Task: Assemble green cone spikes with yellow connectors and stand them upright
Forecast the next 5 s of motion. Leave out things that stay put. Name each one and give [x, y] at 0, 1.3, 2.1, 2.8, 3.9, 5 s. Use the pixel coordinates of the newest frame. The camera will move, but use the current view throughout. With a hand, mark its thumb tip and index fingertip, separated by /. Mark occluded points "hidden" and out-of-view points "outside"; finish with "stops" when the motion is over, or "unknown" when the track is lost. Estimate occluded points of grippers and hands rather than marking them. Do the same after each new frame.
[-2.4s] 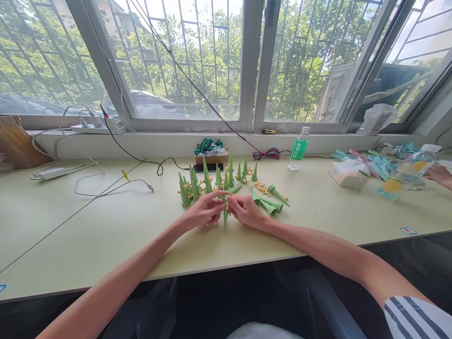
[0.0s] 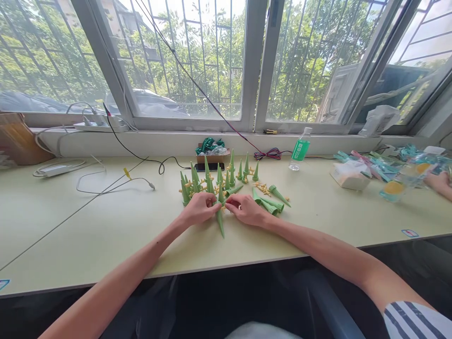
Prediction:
left hand: [221, 205]/[213, 211] [228, 210]/[216, 208] stops

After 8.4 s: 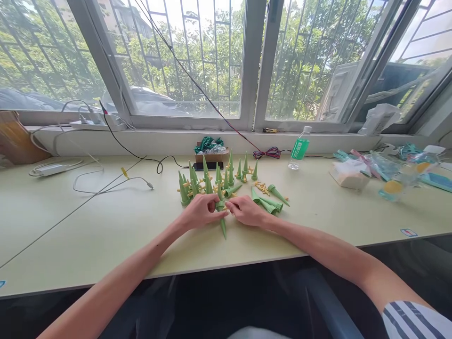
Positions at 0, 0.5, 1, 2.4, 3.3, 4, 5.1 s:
green cone spike: [222, 221] [223, 216] [222, 215] [225, 208] [216, 196] [213, 193] [212, 190]
small yellow connector: [226, 208] [226, 206] [225, 208] [227, 202] [223, 201] [221, 200] [221, 198]
left hand: [227, 213]/[216, 211] [226, 210]/[217, 205] [227, 217]/[223, 206] [228, 210]/[228, 207] [221, 201]/[213, 203] [217, 199]/[210, 201] [223, 209]/[222, 214]
right hand: [227, 204]/[237, 213] [227, 201]/[237, 212] [227, 202]/[236, 213] [228, 196]/[238, 210] [241, 182]/[253, 192] [257, 177]/[258, 182] [266, 180]/[264, 181]

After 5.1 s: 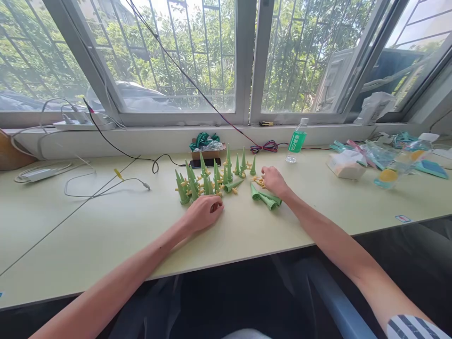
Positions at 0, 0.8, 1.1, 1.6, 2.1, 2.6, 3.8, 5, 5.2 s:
green cone spike: hidden [242, 197] [234, 207] [233, 210] [228, 210] [228, 210] [227, 214] [224, 211] [225, 211]
small yellow connector: [286, 192] [286, 192] [286, 192] [286, 192] [283, 191] [281, 189] [256, 180] [235, 195] [236, 194]
left hand: [222, 206]/[221, 211] [230, 207]/[229, 207] [233, 207]/[228, 194] [234, 206]/[228, 194] [231, 205]/[227, 198] [232, 206]/[229, 199] [233, 207]/[229, 201] [229, 204]/[224, 199] [231, 203]/[226, 199]
right hand: [264, 175]/[262, 176] [239, 176]/[240, 184] [229, 186]/[231, 195] [227, 192]/[228, 199] [243, 175]/[243, 181] [285, 190]/[284, 191] [261, 181]/[257, 183] [240, 197]/[237, 199] [240, 197]/[235, 198]

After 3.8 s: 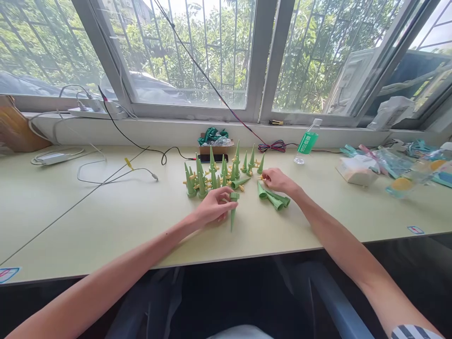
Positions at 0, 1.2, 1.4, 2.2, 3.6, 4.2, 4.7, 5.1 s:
green cone spike: [233, 210] [229, 207] [231, 207] [231, 206] [233, 202] stops
small yellow connector: [263, 178] [242, 191] [243, 191] [243, 191] [238, 193] stops
left hand: [239, 204]/[235, 197] [236, 200]/[230, 195] [238, 199]/[232, 195] [237, 196]/[233, 192] stops
right hand: [267, 180]/[263, 181] [245, 194]/[242, 196] [245, 194]/[240, 194] [244, 190]/[240, 187] [243, 189]/[241, 195] [242, 190]/[241, 196] [241, 190]/[240, 198] [240, 190]/[238, 194]

